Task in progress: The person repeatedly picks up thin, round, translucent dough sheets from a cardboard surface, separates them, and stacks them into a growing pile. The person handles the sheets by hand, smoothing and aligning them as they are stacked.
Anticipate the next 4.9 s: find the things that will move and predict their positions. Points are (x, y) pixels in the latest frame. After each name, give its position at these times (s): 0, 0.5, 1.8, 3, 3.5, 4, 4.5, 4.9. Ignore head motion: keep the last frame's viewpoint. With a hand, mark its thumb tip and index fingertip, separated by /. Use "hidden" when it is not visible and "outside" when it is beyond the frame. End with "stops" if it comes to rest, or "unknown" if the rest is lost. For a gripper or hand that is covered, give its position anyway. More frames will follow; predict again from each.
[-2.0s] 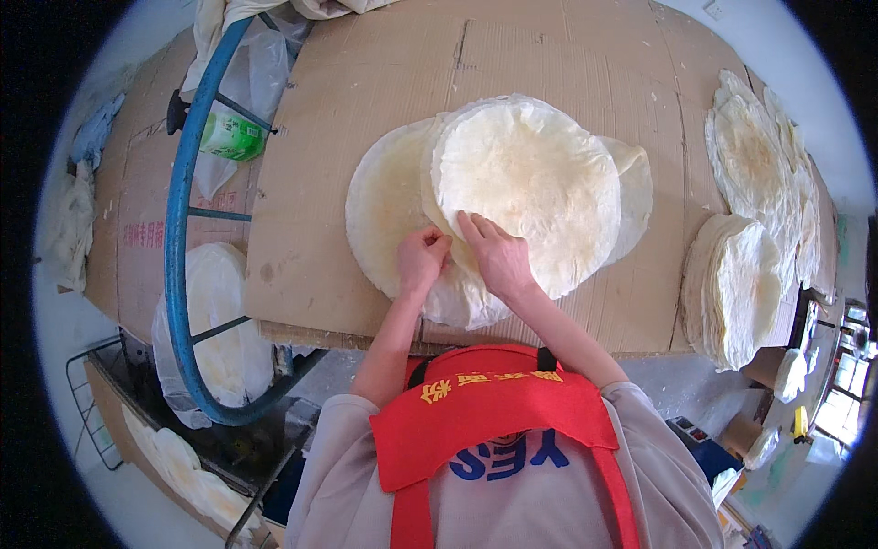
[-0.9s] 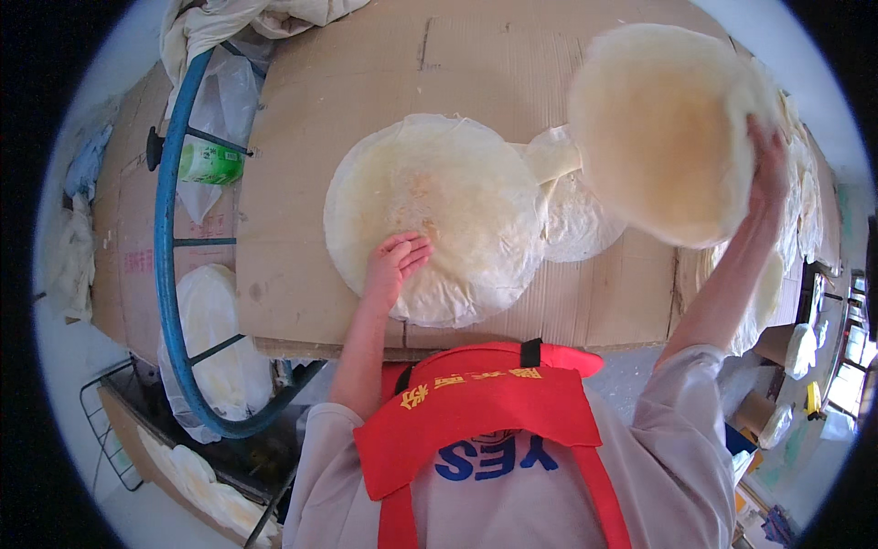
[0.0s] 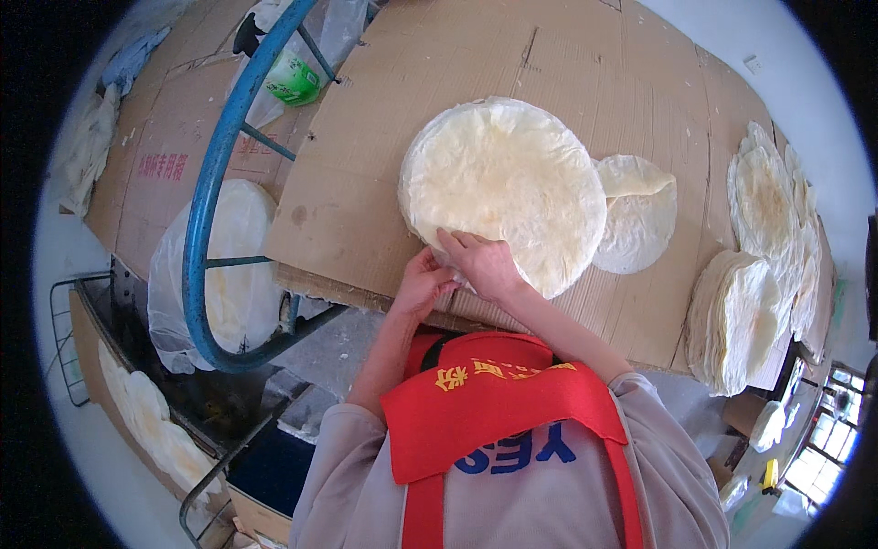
stack of round dough sheets: (503, 195) (517, 178) (488, 204) (718, 397) (726, 380) (745, 328) (578, 203) (567, 203)
creased thin dough sheet: (635, 214) (635, 214) (635, 214) (635, 214) (684, 185) (542, 208) (515, 284) hidden
left hand: (450, 265)/(451, 247) (433, 241)/(432, 228) (440, 261)/(439, 248) (556, 245)/(553, 250) (683, 181)/(675, 182) (480, 225)/(476, 228) (503, 260)/(505, 254) (516, 238)/(520, 233)
right hand: (455, 265)/(446, 230) (495, 215)/(504, 189) (451, 271)/(429, 236) (750, 406)/(753, 405) (765, 405)/(765, 405) (793, 337)/(795, 332) (548, 261)/(545, 226) (528, 269)/(530, 227)

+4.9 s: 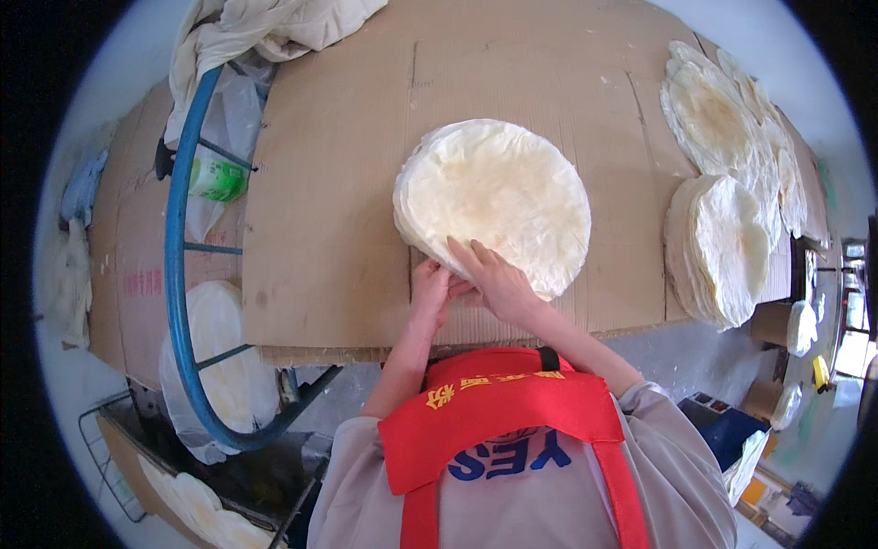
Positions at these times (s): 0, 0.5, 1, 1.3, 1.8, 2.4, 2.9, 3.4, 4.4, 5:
stack of round dough sheets: (492, 203) (547, 183) (514, 222) (507, 224) (513, 233) (512, 240) (530, 237) (738, 236) (721, 250) (721, 250)
left hand: (454, 254)/(459, 248) (445, 237)/(447, 228) (442, 258)/(428, 235) (422, 234)/(411, 222) (435, 273)/(418, 252) (426, 254)/(418, 222) (436, 252)/(427, 228) (697, 184)/(696, 164) (683, 272)/(696, 244) (684, 271)/(698, 244)
right hand: (477, 279)/(463, 239) (633, 223)/(622, 199) (587, 235)/(585, 222) (574, 221)/(578, 208) (566, 200)/(561, 188) (585, 238)/(579, 225) (593, 230)/(591, 223) (782, 264)/(770, 264) (705, 250)/(718, 227) (709, 258)/(720, 239)

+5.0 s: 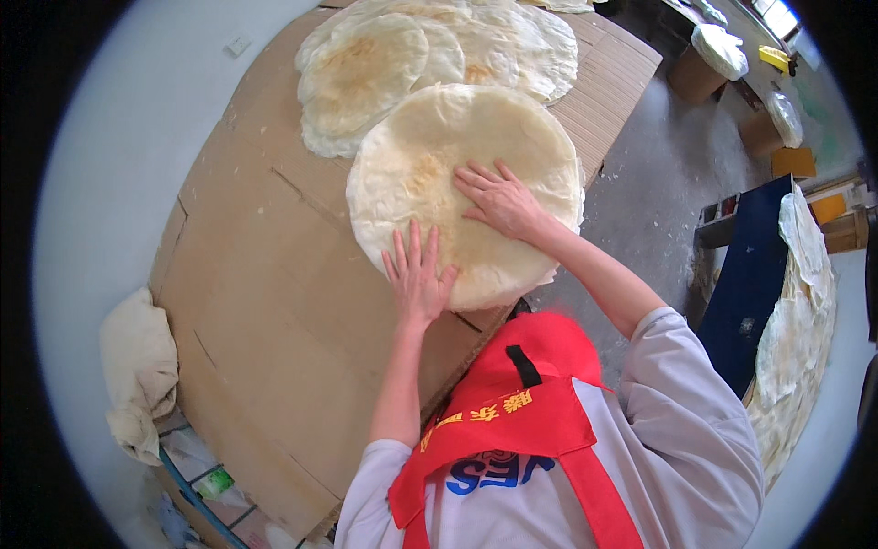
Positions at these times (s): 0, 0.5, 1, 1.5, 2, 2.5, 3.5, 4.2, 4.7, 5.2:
left hand: (453, 267)/(434, 228) (445, 269)/(428, 232) (501, 268)/(469, 235) (499, 266)/(467, 234) (487, 273)/(453, 246) (431, 300)/(392, 282) (510, 256)/(486, 216) (512, 258)/(483, 216) (494, 248)/(457, 210) (384, 246)/(356, 239)
right hand: (468, 214)/(461, 177) (475, 219)/(457, 190) (487, 234)/(459, 212) (465, 224)/(439, 211) (441, 139)/(418, 121) (532, 103)/(517, 110) (530, 272)/(531, 282) (537, 270)/(543, 271) (592, 217)/(593, 214) (537, 163)/(552, 140)

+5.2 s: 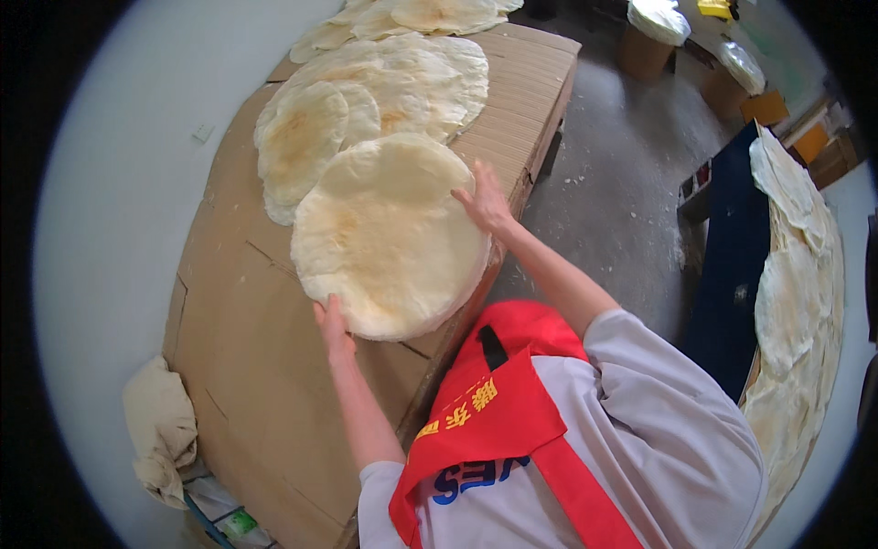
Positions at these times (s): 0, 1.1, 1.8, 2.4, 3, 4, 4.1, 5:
left hand: (334, 297)/(315, 294) (351, 312)/(328, 295) (343, 306)/(351, 297) (365, 274)/(331, 245) (406, 209)/(393, 179) (408, 170)/(384, 150) (378, 163)/(360, 157) (316, 326)/(324, 334)
right hand: (448, 192)/(461, 166) (447, 186)/(459, 155) (484, 181)/(474, 188) (437, 201)/(436, 160) (434, 212)/(439, 172) (461, 192)/(466, 162) (463, 175)/(471, 157) (439, 206)/(457, 175)

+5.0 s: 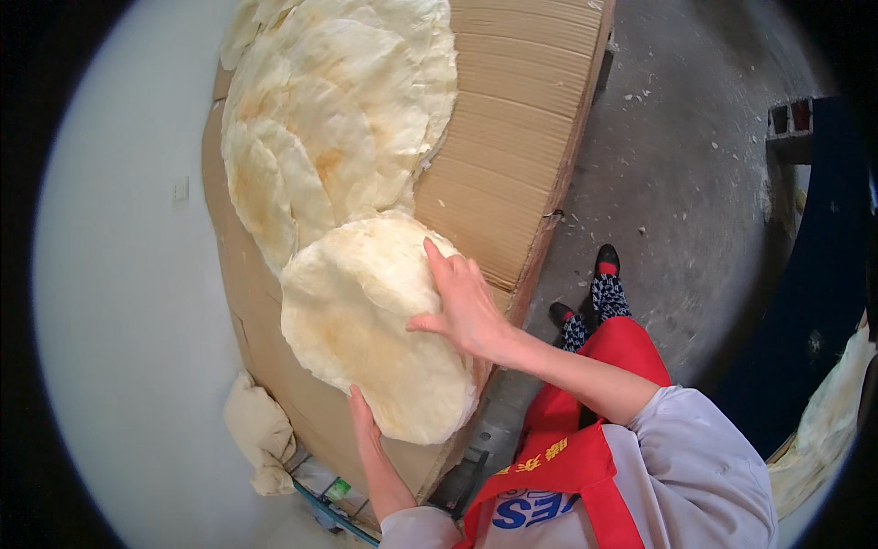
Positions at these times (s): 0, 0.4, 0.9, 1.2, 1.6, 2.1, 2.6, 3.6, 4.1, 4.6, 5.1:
stack of round dough sheets: (379, 327) (382, 331) (387, 330) (384, 331) (392, 316) (375, 329) (369, 343) (387, 346) (311, 459) (360, 422) (350, 429)
left hand: (351, 386)/(363, 377) (358, 376)/(361, 364) (373, 424)/(375, 407) (413, 455)/(413, 438) (471, 462)/(470, 443) (452, 437)/(477, 370) (466, 432)/(492, 390) (401, 414)/(395, 394) (323, 487)/(315, 470) (372, 455)/(375, 445) (375, 447)/(350, 445)
right hand: (414, 328)/(435, 250) (404, 301)/(406, 231) (409, 270)/(407, 223) (394, 266)/(400, 235) (404, 260)/(414, 228) (340, 291)/(340, 251) (325, 310)/(333, 270) (453, 278)/(442, 238) (311, 432)/(297, 403) (370, 403)/(364, 376) (364, 414)/(343, 394)

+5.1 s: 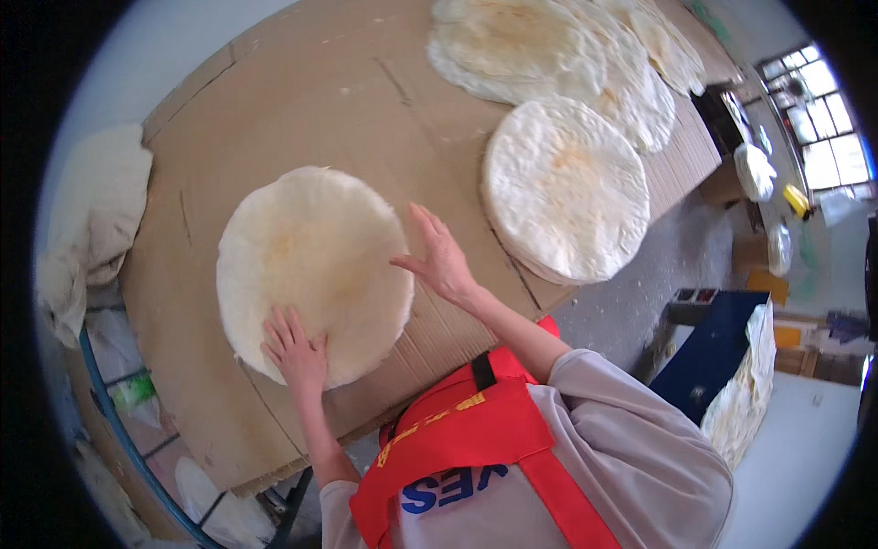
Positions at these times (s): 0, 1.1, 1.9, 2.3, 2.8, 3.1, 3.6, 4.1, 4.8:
batch of browned dough sheets: (568, 185) (579, 189) (553, 215) (553, 209) (305, 275) (309, 280) stops
left hand: (309, 333)/(274, 305) (535, 233)/(523, 229) (480, 240)/(465, 220) (490, 236)/(478, 215) (248, 344)/(238, 328) (261, 342)/(247, 334) (329, 278)/(290, 252) (509, 256)/(510, 257) (494, 250)/(504, 255)
right hand: (403, 256)/(420, 206) (556, 289)/(551, 264) (636, 197)/(612, 191) (616, 186)/(611, 163) (378, 187)/(372, 173) (376, 203)/(372, 190) (501, 158)/(498, 143) (545, 286)/(550, 236) (557, 258)/(556, 220)

